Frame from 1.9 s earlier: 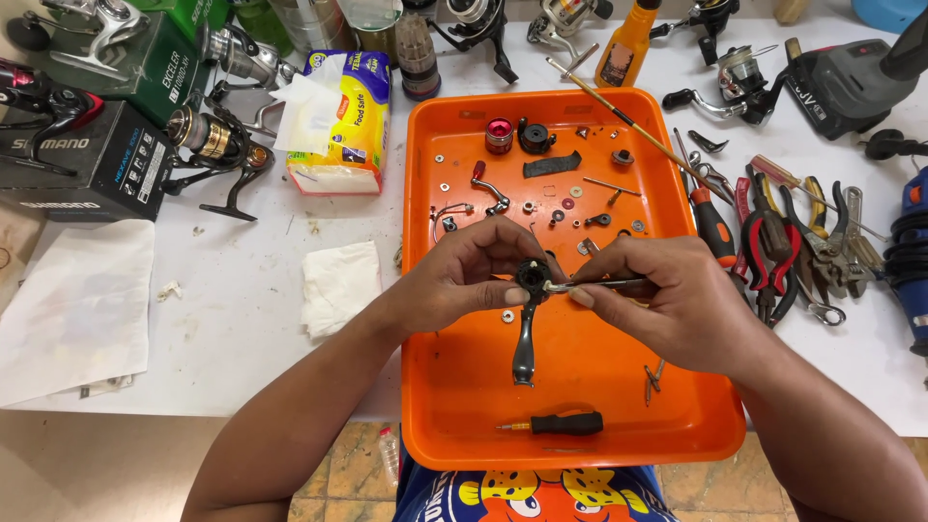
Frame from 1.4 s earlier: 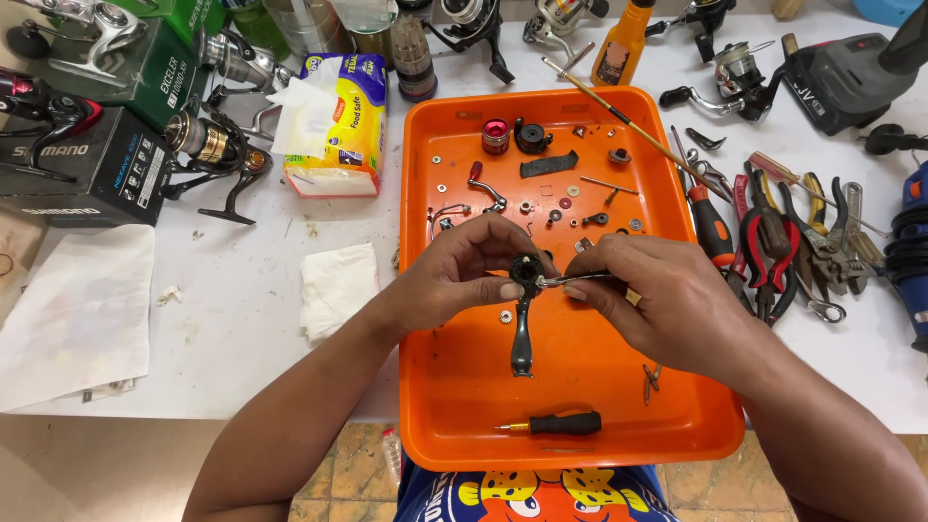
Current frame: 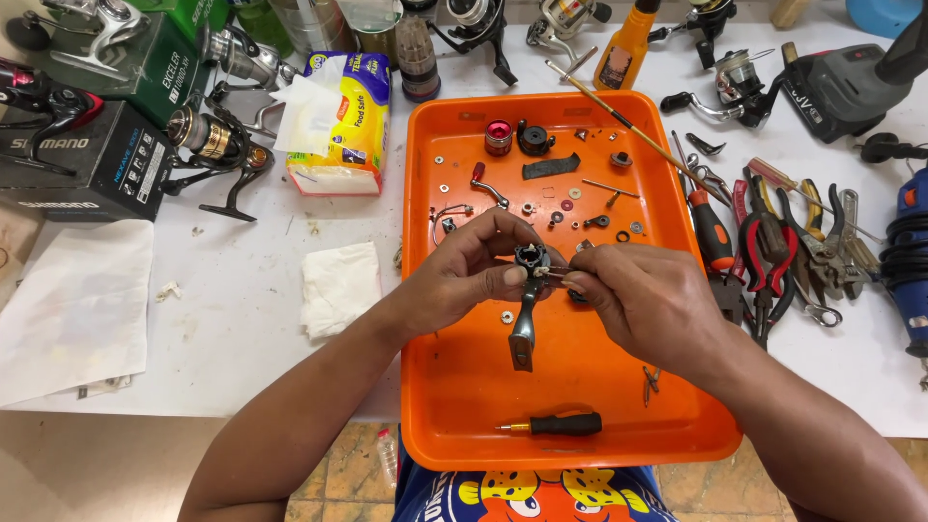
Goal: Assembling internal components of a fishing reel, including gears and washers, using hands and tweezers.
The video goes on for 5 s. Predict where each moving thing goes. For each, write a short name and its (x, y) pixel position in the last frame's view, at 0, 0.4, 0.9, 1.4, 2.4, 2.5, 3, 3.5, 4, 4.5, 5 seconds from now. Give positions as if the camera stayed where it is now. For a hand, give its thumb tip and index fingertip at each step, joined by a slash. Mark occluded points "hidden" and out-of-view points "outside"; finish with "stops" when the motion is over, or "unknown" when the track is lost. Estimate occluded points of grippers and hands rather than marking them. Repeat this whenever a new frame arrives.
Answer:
black fishing reel body: (529, 281) (529, 281) (531, 288) (530, 287) (529, 280) (530, 283) (525, 274) (525, 275) (529, 265) (517, 239) (518, 230)
metal tweezers: (566, 273) (564, 270) (567, 266) (566, 270) (573, 260) (573, 259) (566, 270) (561, 276) (592, 249) (573, 271) (557, 285)
small soiled tissue wad: (541, 270) (541, 268) (546, 263) (545, 268) (552, 257) (552, 258) (543, 267) (536, 275) (571, 245) (549, 268) (537, 284)
left hand: (518, 272)/(536, 241) (521, 274)/(537, 244) (523, 279)/(536, 247) (520, 282)/(535, 248) (521, 274)/(531, 242) (525, 278)/(534, 245) (519, 271)/(526, 237) (518, 275)/(525, 238) (523, 262)/(520, 226) (512, 231)/(508, 199) (510, 230)/(505, 203)
right hand: (571, 275)/(570, 275) (576, 273)/(577, 274) (582, 266)/(582, 263) (576, 269)/(579, 269) (580, 263)/(585, 257) (580, 260)/(582, 257) (576, 276)/(583, 273) (570, 281)/(574, 279) (599, 252)/(599, 251) (587, 273)/(579, 270) (573, 280)/(556, 283)

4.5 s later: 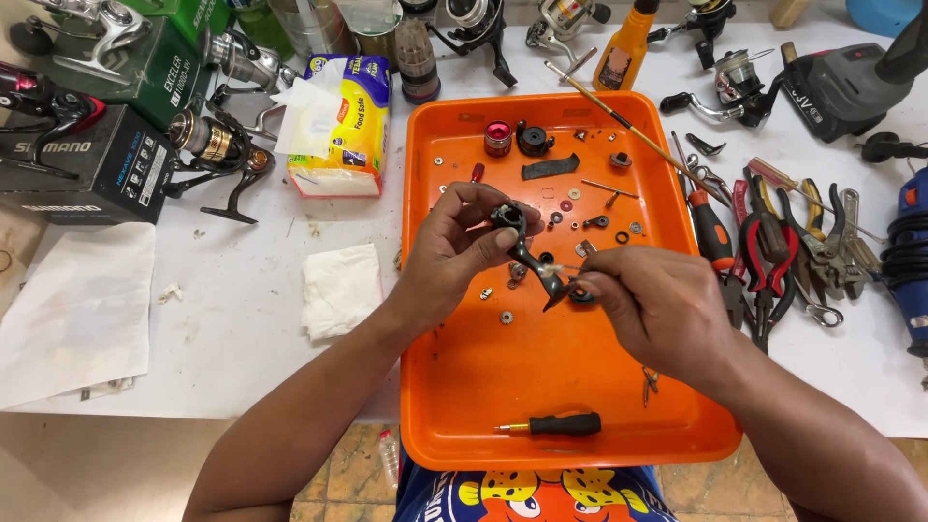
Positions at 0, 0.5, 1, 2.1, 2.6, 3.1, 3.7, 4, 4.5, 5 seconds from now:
black fishing reel body: (516, 239) (517, 231) (524, 246) (533, 253) (537, 257) (530, 245) stops
metal tweezers: (573, 271) (557, 285) (583, 254) (558, 255) (555, 252) (558, 263) (552, 269) (546, 275) (561, 264) (569, 253)
small soiled tissue wad: (548, 268) (536, 285) (557, 254) (545, 252) (538, 244) (541, 257) (533, 264) (527, 271) (542, 258) (548, 248)
left hand: (512, 231)/(507, 200) (509, 231)/(505, 204) (514, 252)/(520, 218) (528, 276)/(526, 242) (532, 280)/(531, 247) (527, 271)/(519, 234) (523, 270)/(521, 236) (520, 262)/(521, 239) stops
right hand: (587, 273)/(579, 270) (572, 280)/(556, 284) (598, 249)/(584, 248) (565, 260)/(571, 268) (563, 260)/(572, 266) (568, 267)/(571, 272) (562, 272)/(566, 278) (561, 278)/(564, 282) (568, 269)/(569, 270) (584, 258)/(579, 258)

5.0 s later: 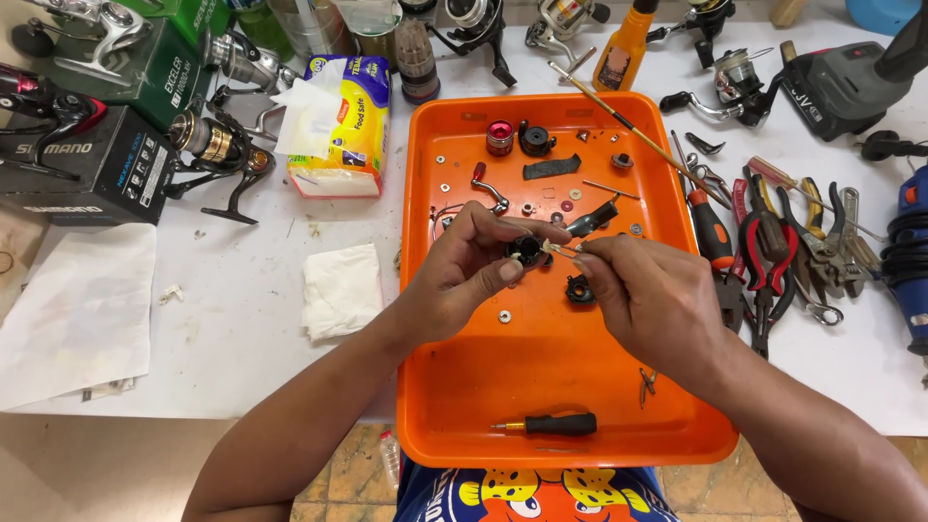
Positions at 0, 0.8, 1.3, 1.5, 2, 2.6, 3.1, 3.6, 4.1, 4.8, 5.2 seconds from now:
black fishing reel body: (532, 248) (529, 253) (528, 255) (528, 255) (525, 251) (530, 258) (531, 266) (523, 253) (523, 286) (526, 281) (517, 275)
metal tweezers: (568, 252) (570, 264) (568, 261) (569, 261) (577, 255) (560, 269) (562, 269) (576, 259) (583, 279) (553, 284) (555, 276)
small soiled tissue wad: (548, 246) (548, 259) (547, 255) (548, 255) (556, 249) hidden hidden (559, 257) (560, 279) (536, 276) (539, 273)
left hand: (515, 265)/(517, 241) (523, 275)/(522, 248) (523, 284)/(522, 229) (521, 282)/(518, 230) (531, 286)/(519, 231) (547, 285)/(540, 240) (551, 287)/(552, 253) (533, 277)/(530, 234) (505, 268)/(522, 230) (526, 280)/(536, 251) (532, 289)/(532, 255)
right hand: (584, 257)/(579, 257) (585, 268)/(579, 262) (581, 261)/(579, 258) (584, 261)/(580, 257) (595, 257)/(591, 258) (571, 269)/(572, 274) (576, 269)/(574, 272) (594, 253)/(584, 263) (592, 279)/(592, 277) (568, 280)/(575, 289) (566, 279)/(571, 285)

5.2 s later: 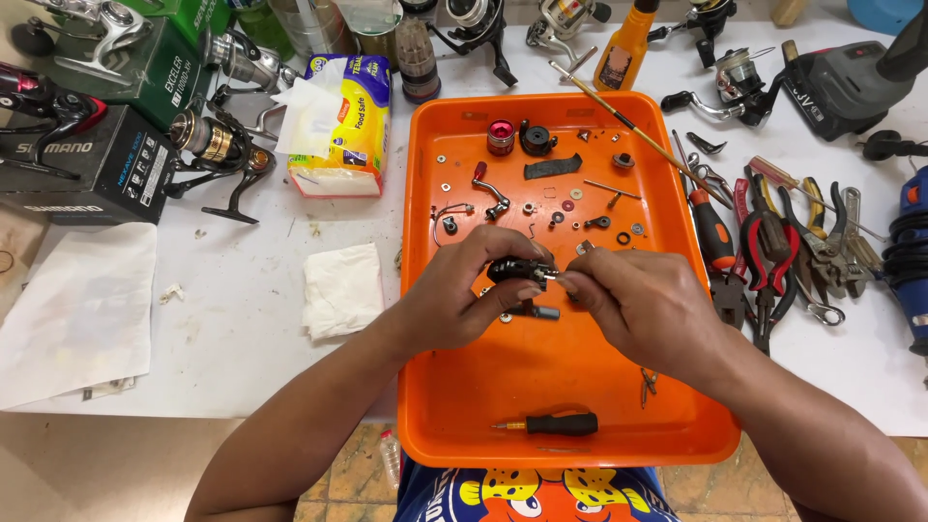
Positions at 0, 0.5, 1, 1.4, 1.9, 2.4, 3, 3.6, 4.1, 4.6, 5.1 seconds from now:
black fishing reel body: (518, 274) (518, 280) (500, 289) (502, 285) (502, 284) (501, 283) (498, 285) (499, 285) (507, 287) stops
metal tweezers: (555, 276) (551, 280) (560, 289) (549, 292) (544, 292) (546, 290) (546, 290) (552, 287) (545, 290) stops
small soiled tissue wad: (539, 273) (538, 269) (537, 289) (530, 291) (527, 290) (526, 287) (526, 290) (527, 287) hidden hidden hidden
left hand: (533, 288)/(533, 254) (530, 276)/(532, 244) (509, 264)/(522, 232) (512, 274)/(529, 235) (513, 271)/(526, 237) (516, 270)/(525, 237) (509, 269)/(523, 233) (512, 271)/(526, 234) (522, 274)/(535, 241) stops

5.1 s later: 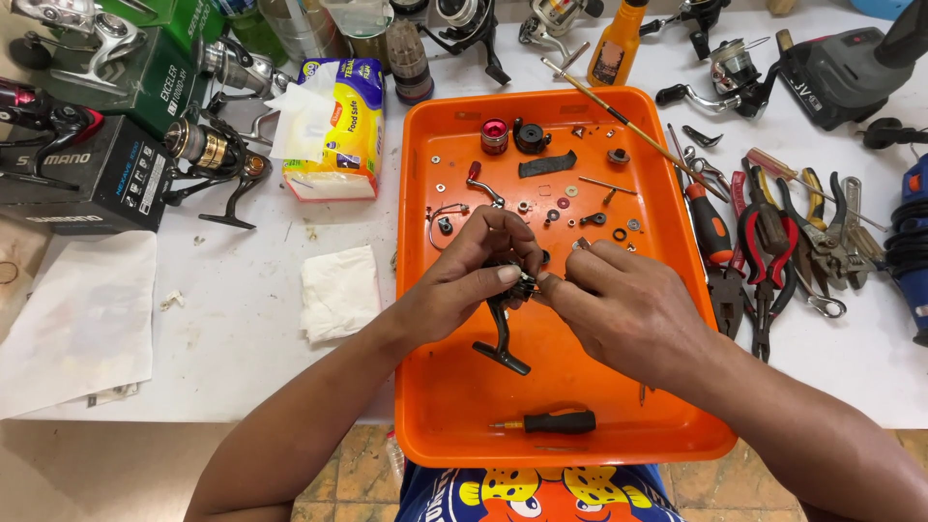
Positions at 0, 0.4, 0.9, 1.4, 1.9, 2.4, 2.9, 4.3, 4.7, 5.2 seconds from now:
black fishing reel body: (503, 290) (495, 284) (502, 281) (506, 273) (502, 278) (499, 274) (474, 279) (467, 298) (475, 306) (492, 293)
metal tweezers: (536, 289) (554, 286) (536, 286) (569, 285) (536, 285) (564, 285) (571, 273) (564, 280) (564, 288) (557, 301)
small soiled tissue wad: hidden (535, 283) (520, 281) (524, 283) (521, 285) (521, 285) (551, 275) (545, 285) (548, 294) (537, 307)
left hand: (513, 272)/(527, 236) (494, 264)/(508, 225) (505, 275)/(519, 233) (518, 287)/(516, 256) (505, 271)/(510, 244) (513, 287)/(509, 258) (465, 254)/(484, 207) (455, 284)/(498, 222) (464, 298)/(509, 233) (479, 291)/(506, 228)
right hand: (556, 280)/(555, 292) (576, 283)/(575, 291) (565, 282)/(562, 293) (552, 286)/(555, 288) (554, 278)/(552, 280) (553, 288)/(553, 285) (576, 277)/(569, 283) (569, 277)/(564, 294) (568, 283)/(557, 298) (570, 293)/(556, 301)

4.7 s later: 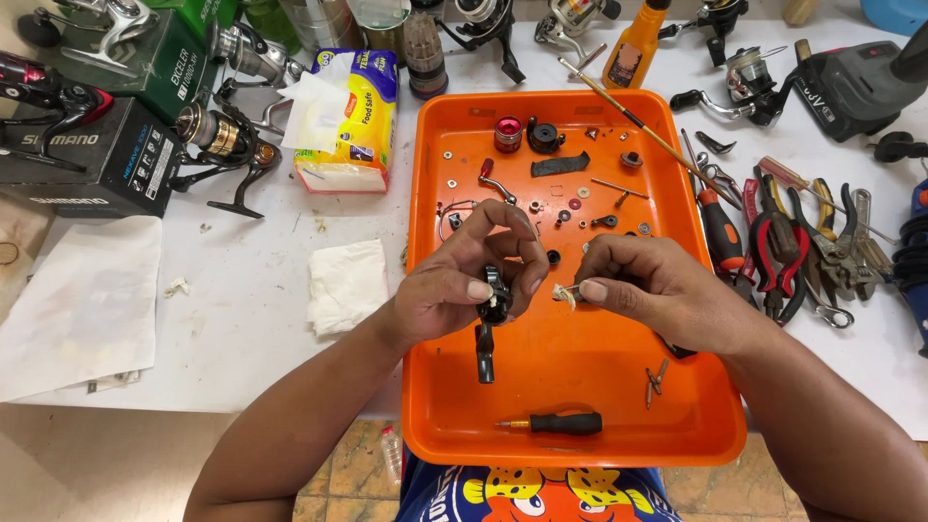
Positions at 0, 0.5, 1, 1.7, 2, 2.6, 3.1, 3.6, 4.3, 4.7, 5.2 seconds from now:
black fishing reel body: (492, 303) (509, 291) (520, 282) (524, 278) (526, 282) (525, 281) (527, 283) (495, 291) (481, 281) (497, 287) (457, 257)
metal tweezers: (580, 289) (574, 301) (557, 295) (558, 295) (558, 300) (575, 297) (582, 295) (608, 294) (604, 273) (590, 271) (597, 233)
small soiled tissue wad: (564, 294) (553, 307) (531, 290) (539, 290) (540, 296) (543, 296) (547, 301) (576, 305) (564, 276) (543, 276) (508, 207)
left hand: (482, 295)/(528, 232) (497, 289)/(525, 227) (515, 287)/(533, 227) (526, 284)/(537, 234) (533, 291)/(543, 240) (533, 292)/(543, 243) (535, 295)/(546, 248) (477, 283)/(509, 227) (531, 278)/(528, 252) (551, 279)/(544, 270) (503, 215)/(500, 226)
right hand: (585, 284)/(573, 299) (587, 294)/(572, 302) (568, 296)/(568, 292) (569, 297)/(569, 301) (571, 301)/(571, 304) (573, 299)/(568, 302) (575, 299)/(572, 300) (609, 300)/(594, 296) (601, 275)/(591, 273) (584, 275)/(575, 276) (614, 231)/(609, 240)

